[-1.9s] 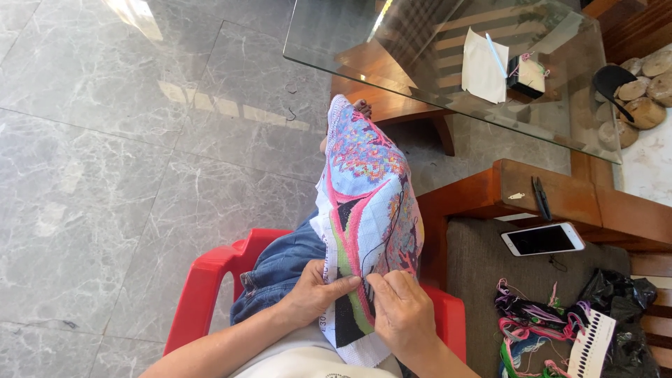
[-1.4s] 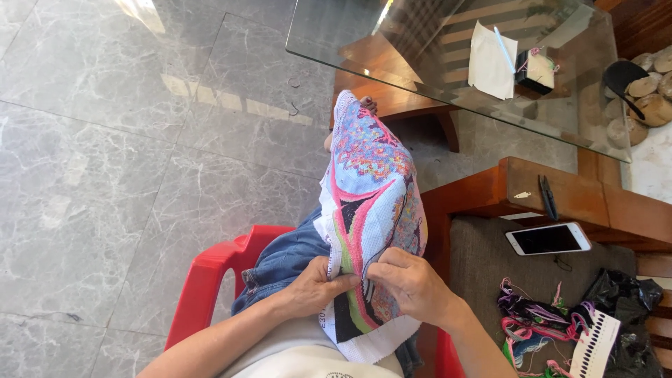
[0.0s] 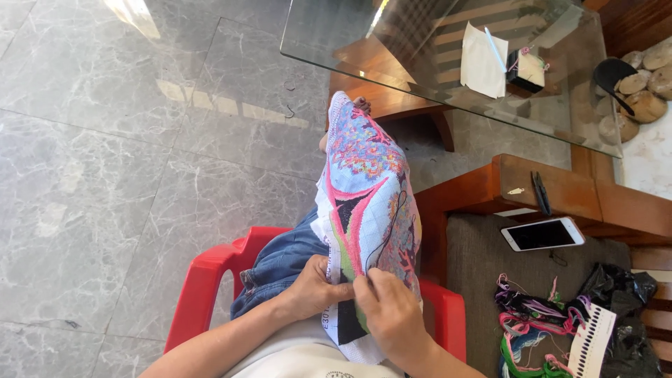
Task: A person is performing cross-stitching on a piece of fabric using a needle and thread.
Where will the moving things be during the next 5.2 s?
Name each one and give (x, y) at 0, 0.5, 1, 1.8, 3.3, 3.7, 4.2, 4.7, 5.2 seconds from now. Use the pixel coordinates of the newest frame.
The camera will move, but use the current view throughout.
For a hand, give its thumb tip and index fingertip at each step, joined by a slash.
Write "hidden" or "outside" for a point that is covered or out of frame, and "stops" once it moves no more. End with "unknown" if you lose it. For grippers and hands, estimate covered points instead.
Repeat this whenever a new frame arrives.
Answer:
colorful cross-stitch fabric: (369, 224) (370, 226) (373, 226) (369, 223) (368, 221) (369, 223) (373, 216) (366, 232) (332, 222)
needle with black thread: (362, 275) hidden hidden (367, 277) (370, 277) (372, 278) (448, 195) (550, 84) (372, 233)
left hand: (361, 290)/(354, 286) (364, 288)/(372, 273) (362, 286)/(372, 273) (360, 287)/(363, 282) (359, 279)/(365, 273) (364, 286)/(366, 281) (361, 282)/(350, 286) (346, 291)/(350, 290) (319, 258)/(325, 252)

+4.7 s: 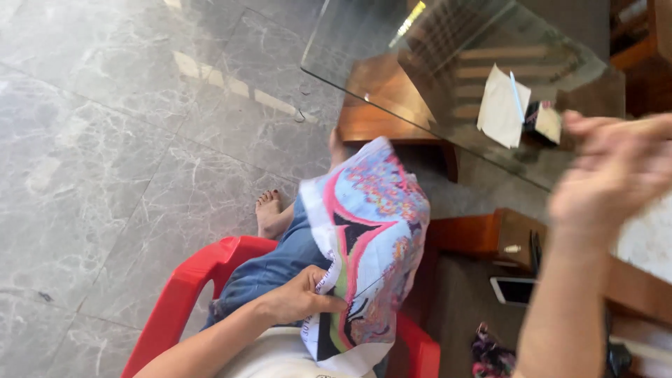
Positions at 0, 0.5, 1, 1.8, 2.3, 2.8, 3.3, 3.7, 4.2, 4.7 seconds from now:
colorful cross-stitch fabric: (370, 247) (337, 233) (345, 230) (353, 221) (355, 221) (364, 226) (364, 228) (361, 225) stops
needle with black thread: (565, 122) (376, 249) (348, 228) (350, 218) (349, 216) (400, 216) (371, 268) (357, 263) (351, 265) (352, 266)
left hand: (346, 303)/(349, 303) (322, 268)/(328, 262) (321, 261)/(325, 256) unknown
right hand: (623, 133)/(603, 145) (397, 228)/(404, 221) (346, 231)/(349, 224) (351, 219)/(353, 216) (352, 218)/(355, 216) (411, 221)/(406, 218) (380, 266)/(375, 264) (365, 269)/(360, 259) (363, 272)/(355, 262) (365, 274)/(355, 263)

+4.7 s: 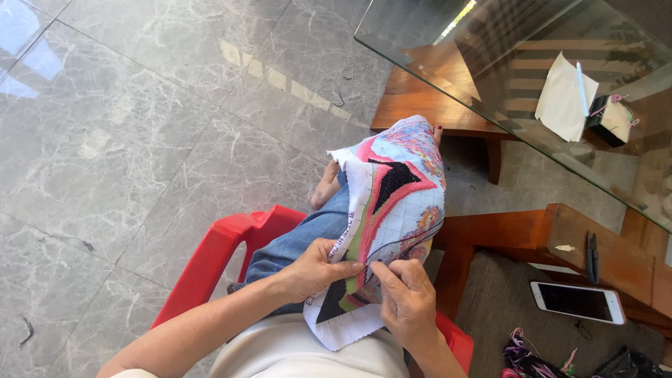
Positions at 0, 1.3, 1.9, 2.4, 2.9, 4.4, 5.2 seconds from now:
needle with black thread: (370, 264) (371, 275) (405, 296) (430, 312) (378, 279) (375, 277) (372, 275)
left hand: (362, 267)/(365, 269) (374, 293)/(364, 289) (371, 272)/(382, 270) (374, 279)/(382, 274) (373, 286)/(370, 287) (373, 275)/(373, 275) (377, 292)/(377, 283)
right hand: (383, 274)/(374, 261) (377, 284)/(373, 276) unknown

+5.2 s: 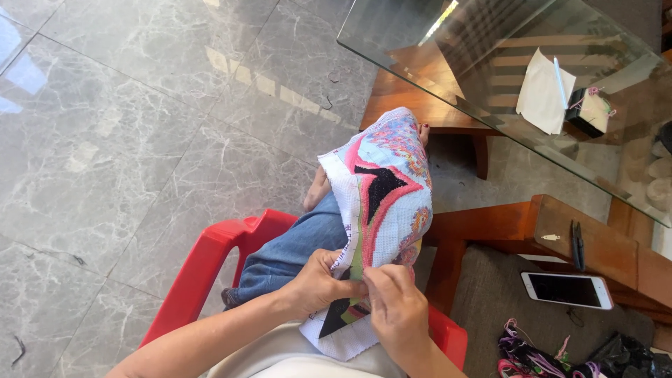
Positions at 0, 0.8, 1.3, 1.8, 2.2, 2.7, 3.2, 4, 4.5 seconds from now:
needle with black thread: (363, 271) (592, 128) (419, 261) (369, 267) (368, 268) (366, 268) (378, 274) hidden hidden
left hand: (369, 288)/(369, 279) (366, 289)/(370, 277) (361, 273)/(371, 265) (363, 272)/(364, 275) (363, 272)/(363, 279) (360, 270)/(363, 274) (367, 284)/(372, 277) (368, 285)/(370, 279) (369, 273)/(375, 269)
right hand: (367, 280)/(366, 267) (657, 135)/(642, 153) (438, 266)/(436, 269) (380, 278)/(377, 263) (379, 279)/(374, 264) (374, 275)/(372, 266) (377, 281)/(381, 270) (401, 364)/(395, 352) outside

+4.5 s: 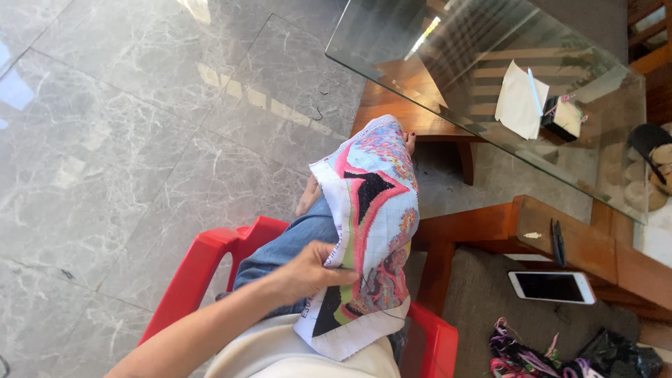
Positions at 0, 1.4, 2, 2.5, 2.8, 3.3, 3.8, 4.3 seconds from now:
needle with black thread: hidden (362, 292) (362, 288) (357, 286) (356, 286) (362, 289) (354, 281) (402, 223)
left hand: (358, 275)/(364, 270) (360, 301)/(359, 293) (358, 289)/(356, 293) (350, 280)/(356, 284) (351, 281)/(356, 283) (357, 291)/(359, 289) (359, 298)/(362, 288) (353, 297)/(354, 290)
right hand: outside/(480, 377) (369, 302)/(367, 289) (368, 295)/(365, 288) (363, 293)/(361, 286) (360, 292)/(360, 287) (365, 293)/(371, 288) (359, 288)/(358, 277) (452, 193)/(449, 197)

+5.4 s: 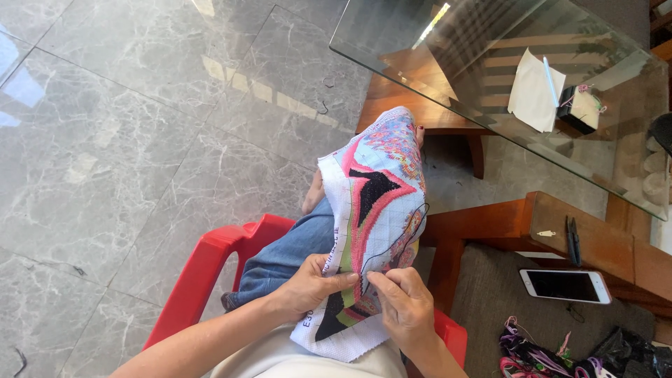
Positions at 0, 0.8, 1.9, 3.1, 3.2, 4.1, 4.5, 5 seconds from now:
left hand: (358, 279)/(364, 275) (358, 278)/(363, 275) (372, 296)/(374, 290) (370, 288)/(376, 280) (374, 289)/(380, 281) (367, 290)/(368, 285) (366, 291)/(368, 285) (367, 280)/(366, 285)
right hand: (377, 283)/(371, 271) (370, 281)/(368, 275) (372, 285)/(367, 280) (457, 356)/(456, 353) (469, 360)/(471, 361) (381, 291)/(379, 282) stops

